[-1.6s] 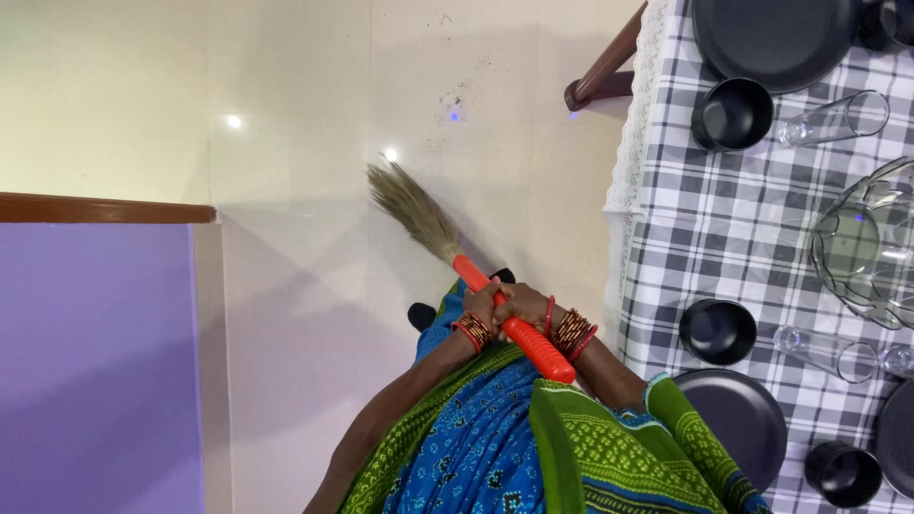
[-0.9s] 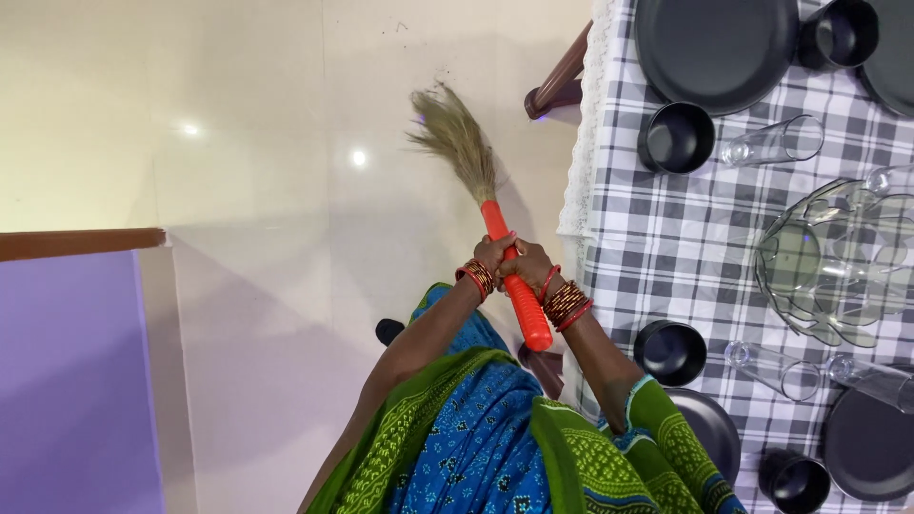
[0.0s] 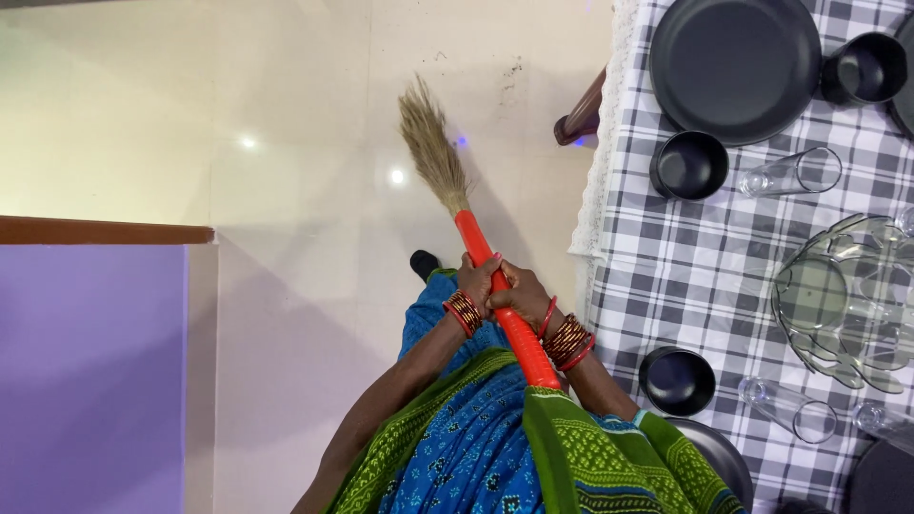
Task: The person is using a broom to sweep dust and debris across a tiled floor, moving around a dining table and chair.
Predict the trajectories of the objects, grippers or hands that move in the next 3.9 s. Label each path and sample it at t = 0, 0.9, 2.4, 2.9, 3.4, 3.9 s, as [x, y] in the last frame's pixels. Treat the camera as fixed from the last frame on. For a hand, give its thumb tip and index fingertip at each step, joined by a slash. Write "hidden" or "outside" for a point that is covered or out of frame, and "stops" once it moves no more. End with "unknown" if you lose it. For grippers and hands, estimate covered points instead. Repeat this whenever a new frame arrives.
grass broom with red handle: [468, 226] [480, 178] [524, 209] [534, 121] [539, 67] [453, 83]
left hand: [498, 254]/[485, 254] [506, 201]/[496, 211] [545, 233]/[537, 241] [552, 148]/[543, 160] [554, 113]/[544, 117] [477, 133]/[469, 132]
right hand: [491, 301]/[483, 262] [482, 227]/[483, 209] [524, 262]/[525, 243] [523, 165]/[527, 150] [516, 135]/[529, 108] [450, 170]/[462, 131]

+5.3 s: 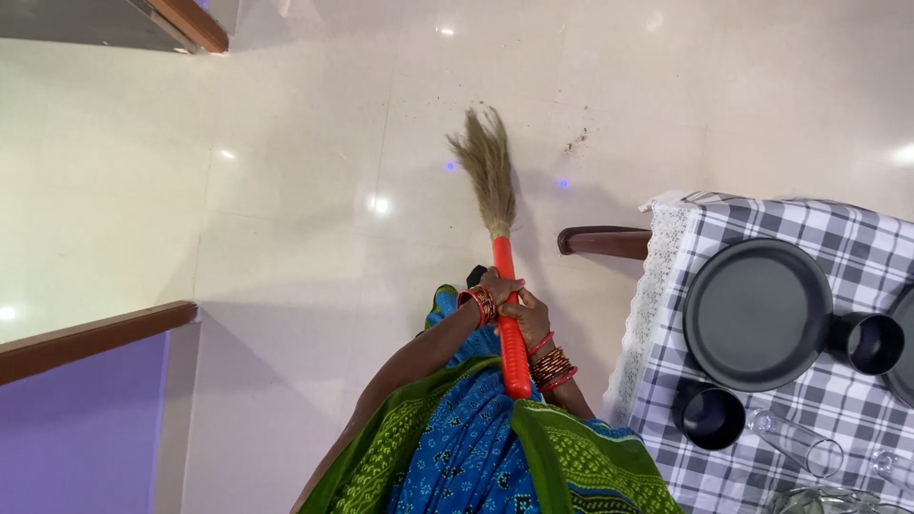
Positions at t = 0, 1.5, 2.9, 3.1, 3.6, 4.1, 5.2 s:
grass broom with red handle: [501, 248] [408, 220] [514, 183] [537, 179] [508, 120] [356, 108] [375, 142]
left hand: [523, 281]/[504, 279] [442, 233]/[434, 242] [538, 211]/[517, 216] [556, 212]/[535, 213] [537, 164]/[516, 163] [402, 135]/[389, 144] [409, 167]/[401, 175]
right hand: [502, 307]/[502, 286] [449, 272]/[433, 250] [522, 232]/[517, 220] [535, 230]/[533, 214] [507, 188]/[509, 164] [390, 169]/[383, 142] [394, 180]/[388, 169]

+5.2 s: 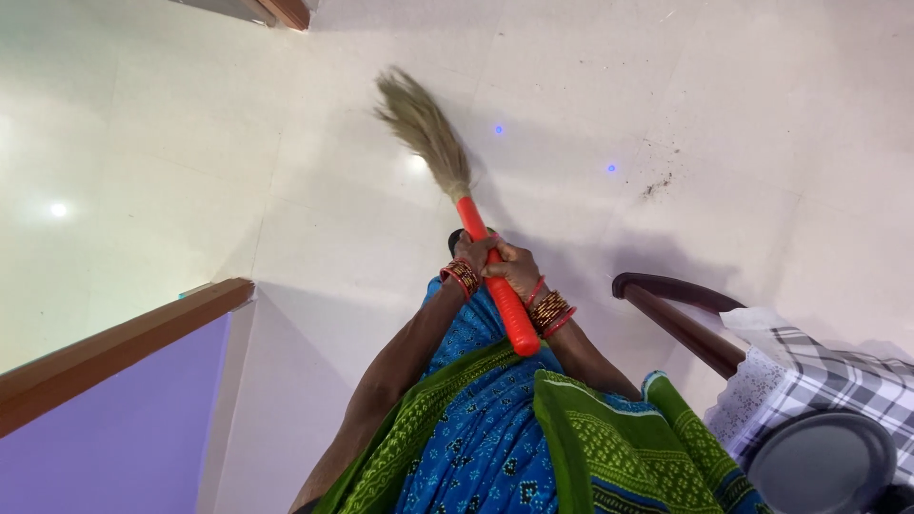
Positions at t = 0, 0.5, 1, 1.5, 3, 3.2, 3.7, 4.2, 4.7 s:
grass broom with red handle: [467, 210] [573, 210] [628, 257] [603, 229] [464, 144] [520, 130] [628, 165] [711, 93] outside
left hand: [494, 234]/[483, 235] [594, 244]/[571, 241] [644, 293]/[617, 280] [633, 272]/[604, 259] [487, 164]/[479, 169] [540, 160]/[528, 163] [631, 204]/[607, 198] [698, 152]/[674, 142] [656, 61]/[638, 57]
right hand: [486, 269]/[480, 250] [572, 269]/[573, 253] [617, 318]/[623, 294] [605, 313]/[612, 278] [480, 193]/[474, 178] [526, 187]/[525, 169] [604, 209]/[610, 195] [666, 162]/[683, 139] [633, 86]/[644, 54]

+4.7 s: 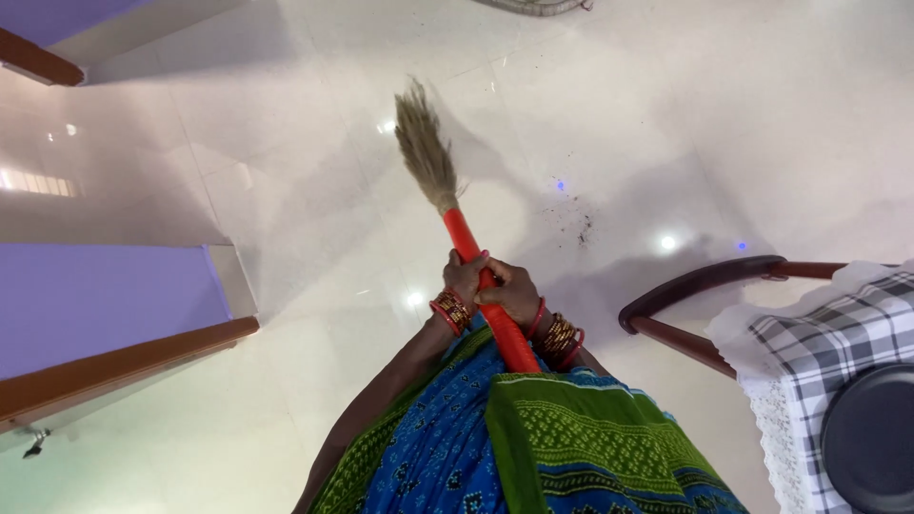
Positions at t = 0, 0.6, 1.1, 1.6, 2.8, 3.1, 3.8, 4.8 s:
grass broom with red handle: [456, 223] [403, 241] [449, 226] [528, 226] [330, 144] [274, 152] [323, 148] [496, 180]
left hand: [486, 251]/[475, 250] [429, 250]/[421, 255] [477, 242]/[466, 248] [547, 254]/[526, 250] [369, 164]/[361, 171] [311, 164]/[307, 171] [357, 159]/[349, 172] [514, 209]/[497, 208]
right hand: [480, 297]/[472, 262] [431, 286]/[421, 270] [466, 272]/[461, 255] [523, 271]/[527, 254] [361, 200]/[351, 175] [306, 193]/[300, 178] [345, 183]/[343, 173] [481, 217]/[489, 204]

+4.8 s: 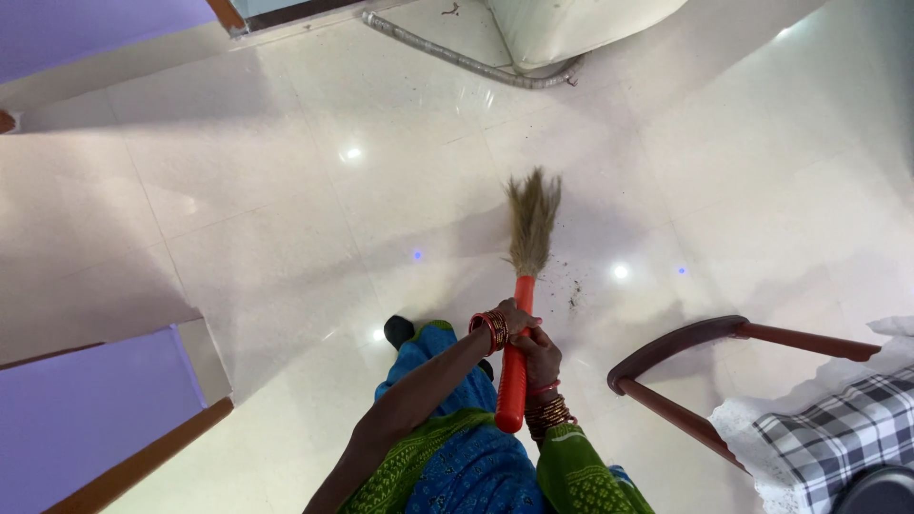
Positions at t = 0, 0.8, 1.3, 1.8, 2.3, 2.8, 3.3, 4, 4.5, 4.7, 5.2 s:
grass broom with red handle: [524, 290] [412, 239] [297, 240] [231, 232] [234, 185] [296, 131] [342, 109] [416, 147] [475, 202] [500, 227] [522, 253]
left hand: [542, 319]/[518, 309] [443, 266]/[426, 265] [338, 254]/[330, 257] [270, 241]/[269, 245] [268, 196]/[265, 203] [327, 146]/[317, 157] [369, 140]/[350, 145] [425, 185]/[407, 175] [477, 239]/[461, 225] [497, 261]/[481, 245] [519, 285]/[503, 268]
right hand: [518, 338]/[521, 318] [420, 307]/[421, 276] [320, 308]/[309, 278] [267, 278]/[255, 260] [271, 212]/[260, 206] [326, 167]/[319, 156] [350, 150]/[351, 139] [402, 183]/[404, 177] [456, 234]/[458, 224] [476, 259]/[481, 248] [495, 286]/[498, 274]

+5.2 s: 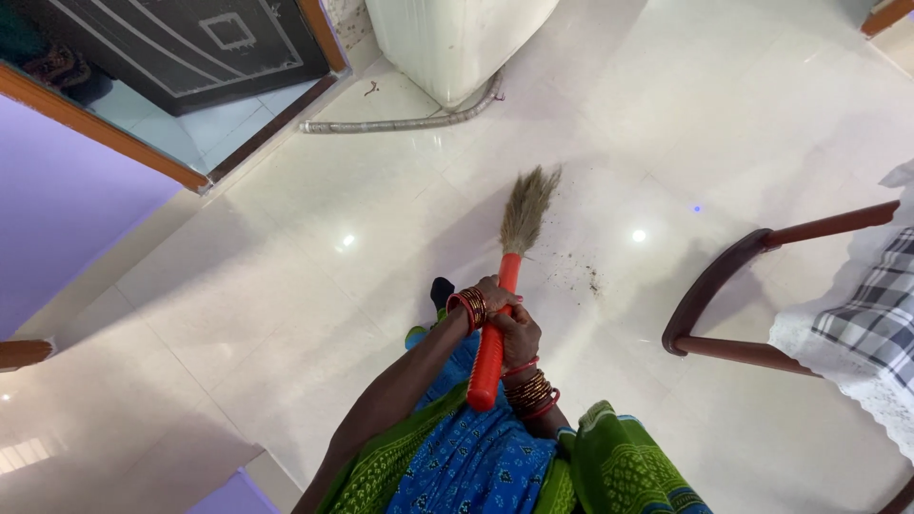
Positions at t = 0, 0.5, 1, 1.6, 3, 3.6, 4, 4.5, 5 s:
grass broom with red handle: [510, 271] [450, 234] [388, 138] [391, 96] [430, 213] [492, 233] [525, 193] [499, 201] [525, 166]
left hand: [522, 300]/[503, 291] [467, 261]/[453, 257] [412, 163]/[394, 168] [410, 123]/[400, 133] [440, 242]/[428, 237] [498, 262]/[482, 257] [536, 236]/[518, 226] [523, 229]/[494, 225] [540, 191]/[523, 194]
right hand: [496, 313]/[495, 300] [447, 284]/[444, 263] [400, 177]/[392, 164] [395, 107]/[391, 109] [416, 249]/[416, 239] [477, 262]/[478, 254] [517, 241]/[519, 226] [517, 255]/[514, 236] [530, 200]/[527, 189]

